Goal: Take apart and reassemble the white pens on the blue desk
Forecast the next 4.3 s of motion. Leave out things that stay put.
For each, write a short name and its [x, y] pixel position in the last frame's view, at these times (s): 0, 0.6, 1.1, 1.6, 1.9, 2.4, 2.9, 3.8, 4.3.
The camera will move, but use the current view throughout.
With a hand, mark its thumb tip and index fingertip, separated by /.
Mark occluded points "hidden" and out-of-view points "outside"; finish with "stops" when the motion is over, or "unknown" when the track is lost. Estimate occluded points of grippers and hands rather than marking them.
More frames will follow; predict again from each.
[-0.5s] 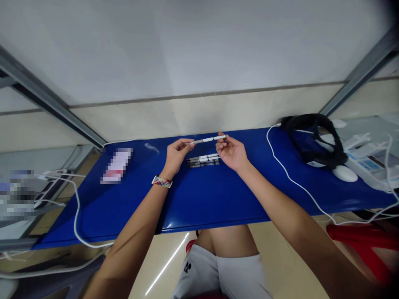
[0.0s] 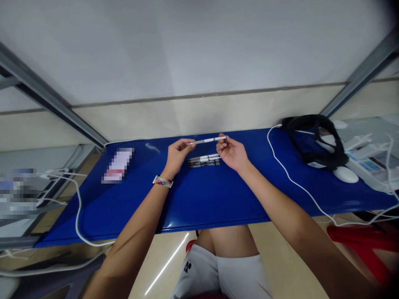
white pen with grey grip: [209, 140] [204, 143] [204, 153] [205, 155] [203, 160] stops
dark translucent pen: [204, 165] [204, 165] [204, 165] [204, 165] [204, 165] [204, 165] [204, 165] [204, 165] [203, 180]
left hand: [196, 145]/[195, 142] [193, 144]/[192, 141] [196, 152]/[197, 153] [195, 152]/[198, 153] [193, 146]/[198, 148] [194, 148]/[199, 150] [196, 149]/[201, 151] [194, 152]/[198, 156] [187, 142]/[192, 144]
right hand: [225, 136]/[223, 134] [215, 144]/[215, 142] [215, 151]/[212, 153] [216, 150]/[213, 152] [217, 144]/[213, 145] [214, 146]/[209, 149] [214, 148]/[209, 151] [211, 154]/[208, 159] [204, 176]/[202, 176]

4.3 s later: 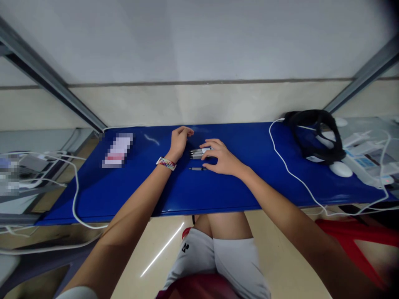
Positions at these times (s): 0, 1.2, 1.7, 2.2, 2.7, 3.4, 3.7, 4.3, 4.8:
dark translucent pen: [203, 169] [206, 134] [207, 132] [207, 137] [205, 137] [206, 134] [206, 134] [206, 131] [207, 130]
left hand: [189, 131]/[194, 133] [199, 133]/[199, 138] [198, 134]/[197, 136] [199, 138]/[198, 139] [195, 133]/[193, 142] [199, 136]/[197, 135] [199, 136]/[196, 133] [192, 132]/[191, 131] [191, 131]/[191, 131]
right hand: [205, 165]/[203, 164] [210, 132]/[212, 136] [220, 131]/[221, 130] [217, 135]/[219, 133] [216, 137]/[216, 135] [218, 134]/[220, 132] [219, 133]/[220, 132] [224, 129]/[224, 129] [227, 125]/[228, 129]

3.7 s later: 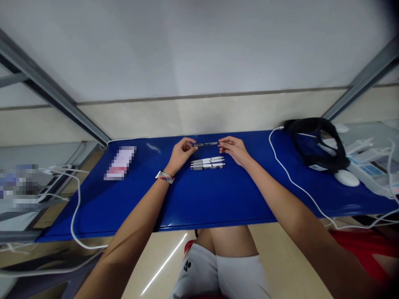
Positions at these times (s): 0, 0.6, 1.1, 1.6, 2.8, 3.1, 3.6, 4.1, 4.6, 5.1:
left hand: [199, 147]/[197, 143] [192, 143]/[192, 142] [191, 142]/[192, 142] [192, 143]/[192, 144] [200, 148]/[197, 142] [200, 148]/[197, 141] [197, 146]/[199, 145] stops
right hand: [219, 144]/[220, 142] [223, 140]/[224, 139] [227, 136]/[228, 139] [227, 135]/[229, 139] [222, 139]/[223, 142] [221, 139]/[223, 142] [220, 139]/[222, 142] [221, 139]/[222, 143] [221, 140]/[221, 139] [225, 140]/[218, 137]

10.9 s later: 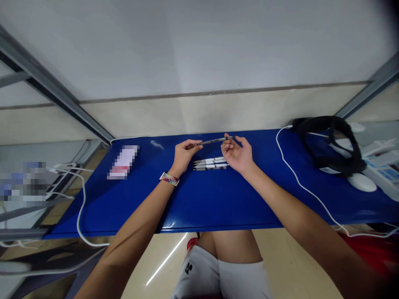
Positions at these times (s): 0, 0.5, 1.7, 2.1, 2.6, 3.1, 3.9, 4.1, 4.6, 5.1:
dark translucent pen: [214, 140] [215, 141] [212, 155] stops
left hand: [203, 146]/[202, 142] [203, 146]/[201, 142] [203, 157]/[205, 157] [202, 159]/[205, 158] [199, 151]/[203, 154] [195, 142]/[200, 146] [198, 143]/[203, 147] [198, 143]/[203, 147] [196, 142]/[201, 146] [193, 141]/[198, 145]
right hand: [233, 137]/[230, 133] [231, 135]/[230, 134] [222, 155]/[220, 154] [222, 154]/[219, 156] [222, 155]/[219, 157] [225, 143]/[220, 145] [221, 151]/[215, 149] [220, 151]/[214, 150] [208, 167]/[206, 170] [208, 175]/[206, 173]

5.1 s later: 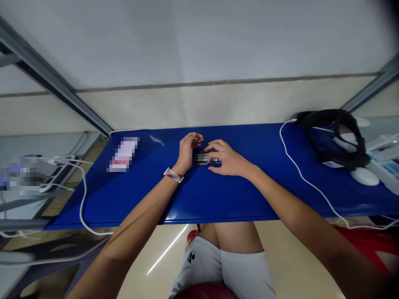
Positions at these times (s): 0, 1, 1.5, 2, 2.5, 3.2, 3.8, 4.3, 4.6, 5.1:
dark translucent pen: [208, 164] [210, 165] [214, 143] [214, 137] [214, 137] [213, 138] [215, 134] stops
left hand: [195, 133]/[200, 138] [200, 135]/[205, 141] [214, 144]/[214, 143] [205, 140]/[207, 137] [208, 141]/[207, 138] [202, 133]/[203, 146] [205, 137]/[204, 138] [203, 135]/[202, 137] [201, 134]/[202, 143] [197, 131]/[199, 142]
right hand: [210, 168]/[209, 166] [213, 168]/[214, 168] [218, 147]/[218, 146] [227, 132]/[227, 135] [227, 136]/[228, 134] [223, 138]/[225, 136] [228, 134]/[229, 133] [228, 134]/[230, 132] [228, 134]/[230, 132] [232, 132]/[233, 131]

